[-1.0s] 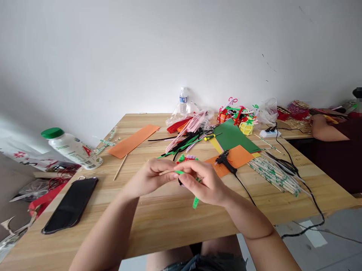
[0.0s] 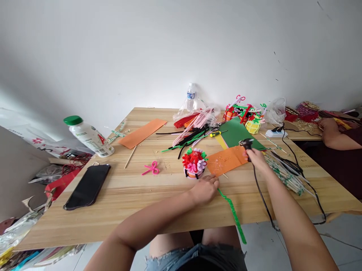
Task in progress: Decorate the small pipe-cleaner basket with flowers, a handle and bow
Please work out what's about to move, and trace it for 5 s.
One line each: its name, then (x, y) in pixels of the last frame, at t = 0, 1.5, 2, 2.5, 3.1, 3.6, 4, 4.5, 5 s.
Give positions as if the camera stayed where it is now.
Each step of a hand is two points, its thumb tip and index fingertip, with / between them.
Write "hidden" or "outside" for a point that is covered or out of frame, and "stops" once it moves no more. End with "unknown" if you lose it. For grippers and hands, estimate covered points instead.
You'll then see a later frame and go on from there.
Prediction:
green twisted pipe-cleaner handle: (234, 213) (178, 179) (180, 181) stops
black hot glue gun: (247, 145) (216, 140) (216, 140) (217, 140) (217, 141) (218, 141) (219, 143) stops
left hand: (214, 188)/(218, 185) (194, 159)/(192, 154) (196, 160)/(191, 157) stops
right hand: (246, 150)/(242, 152) (216, 143)/(221, 155) (214, 145)/(219, 156) (215, 143)/(220, 156) (213, 146)/(224, 157) (215, 147)/(226, 159) (215, 149)/(225, 160) stops

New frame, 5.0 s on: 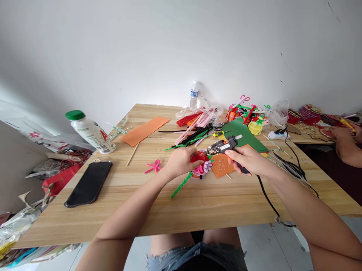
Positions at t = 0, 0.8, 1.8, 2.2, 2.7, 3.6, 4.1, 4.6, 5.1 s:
green twisted pipe-cleaner handle: (184, 181) (185, 181) (184, 182) (184, 182) (187, 177) (249, 172) (244, 179) (245, 197) (220, 174)
black hot glue gun: (226, 146) (227, 147) (227, 145) (238, 142) (228, 160) hidden hidden (232, 157) hidden
left hand: (201, 161)/(196, 159) (202, 161)/(196, 159) (202, 161)/(196, 160) (201, 161)/(196, 159) (194, 153)/(194, 149) (201, 161)/(204, 152) (210, 164)/(207, 160) (215, 189)/(209, 187) (197, 157)/(200, 150)
right hand: (223, 151)/(231, 163) (223, 153)/(234, 164) (223, 151)/(232, 163) (236, 150)/(237, 160) (231, 167)/(236, 163) (213, 155)/(209, 156) (212, 161)/(211, 163) (217, 189)/(215, 193) (209, 153)/(209, 155)

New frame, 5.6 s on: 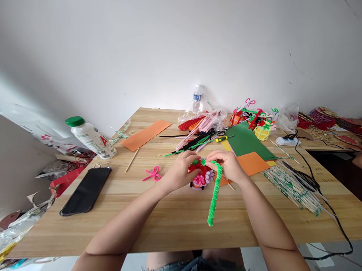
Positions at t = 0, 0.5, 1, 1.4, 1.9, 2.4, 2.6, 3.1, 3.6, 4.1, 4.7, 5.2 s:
green twisted pipe-cleaner handle: (217, 186) (219, 188) (217, 190) (212, 189) (212, 190) (209, 190) (209, 190) (215, 190) (213, 191) (202, 174) (216, 164) (208, 159)
left hand: (199, 169)/(203, 160) (200, 171)/(204, 166) (201, 166)/(204, 167) (201, 166)/(204, 168) (201, 166)/(204, 169) (200, 166)/(206, 166) (200, 167)/(205, 166) (201, 167)/(206, 166) (202, 168)/(205, 167) (202, 169)/(206, 167) (201, 167)/(207, 165) (202, 168)/(206, 169)
right hand: (204, 164)/(205, 165) (205, 166)/(206, 166) (207, 167)/(204, 168) (209, 166)/(204, 168) (212, 167)/(203, 170) (211, 168)/(203, 170) (211, 168)/(203, 170) (210, 168)/(203, 168) (212, 167)/(208, 168) (205, 162)/(205, 162) stops

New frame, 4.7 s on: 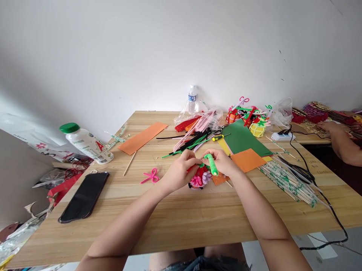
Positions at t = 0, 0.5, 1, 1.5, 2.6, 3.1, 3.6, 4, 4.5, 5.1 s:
green twisted pipe-cleaner handle: (212, 163) (204, 158) (201, 153) (201, 152) (199, 154) (197, 158) (193, 156) (190, 156) stops

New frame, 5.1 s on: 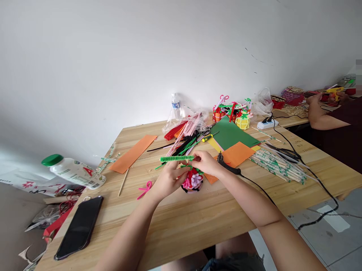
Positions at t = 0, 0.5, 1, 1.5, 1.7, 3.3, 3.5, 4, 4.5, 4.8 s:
green twisted pipe-cleaner handle: (179, 158) (180, 154) (187, 150) (189, 150) (188, 150) (194, 145) (191, 149) stops
left hand: (186, 172)/(192, 170) (186, 170)/(193, 169) (184, 170)/(190, 167) (183, 168)/(188, 166) (181, 165)/(185, 162) (183, 173)/(181, 170) (179, 161)/(180, 161) (185, 161)/(184, 164) (185, 163)/(185, 168) (185, 163)/(185, 167)
right hand: (185, 162)/(192, 163) (186, 162)/(191, 161) (188, 162)/(189, 160) (193, 157)/(191, 153) (194, 157)/(191, 151) (193, 159)/(189, 156) (193, 158)/(190, 151) (195, 152)/(193, 146) (197, 145)/(201, 147) (198, 145)/(201, 146)

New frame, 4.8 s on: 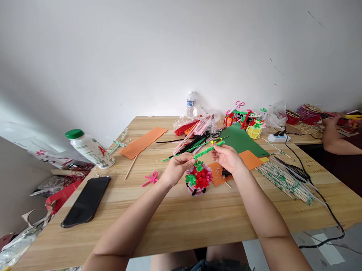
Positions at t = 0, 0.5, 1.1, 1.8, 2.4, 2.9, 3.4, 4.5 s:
green twisted pipe-cleaner handle: (206, 151) (208, 152) (210, 153) (210, 153) (210, 153) (210, 153) (208, 152) (193, 152)
pink pipe-cleaner bow: (152, 178) (152, 178) (152, 178) (152, 178) (155, 168) (206, 180) hidden (208, 176)
left hand: (198, 161)/(196, 165) (196, 157)/(196, 159) (193, 154)/(195, 157) (136, 160)/(138, 162) (155, 175)/(155, 176) (185, 183)/(188, 178) (188, 187)/(191, 171) (186, 167)/(188, 168)
right hand: (212, 146)/(214, 147) (220, 141)/(220, 141) (222, 139)/(221, 143) unknown

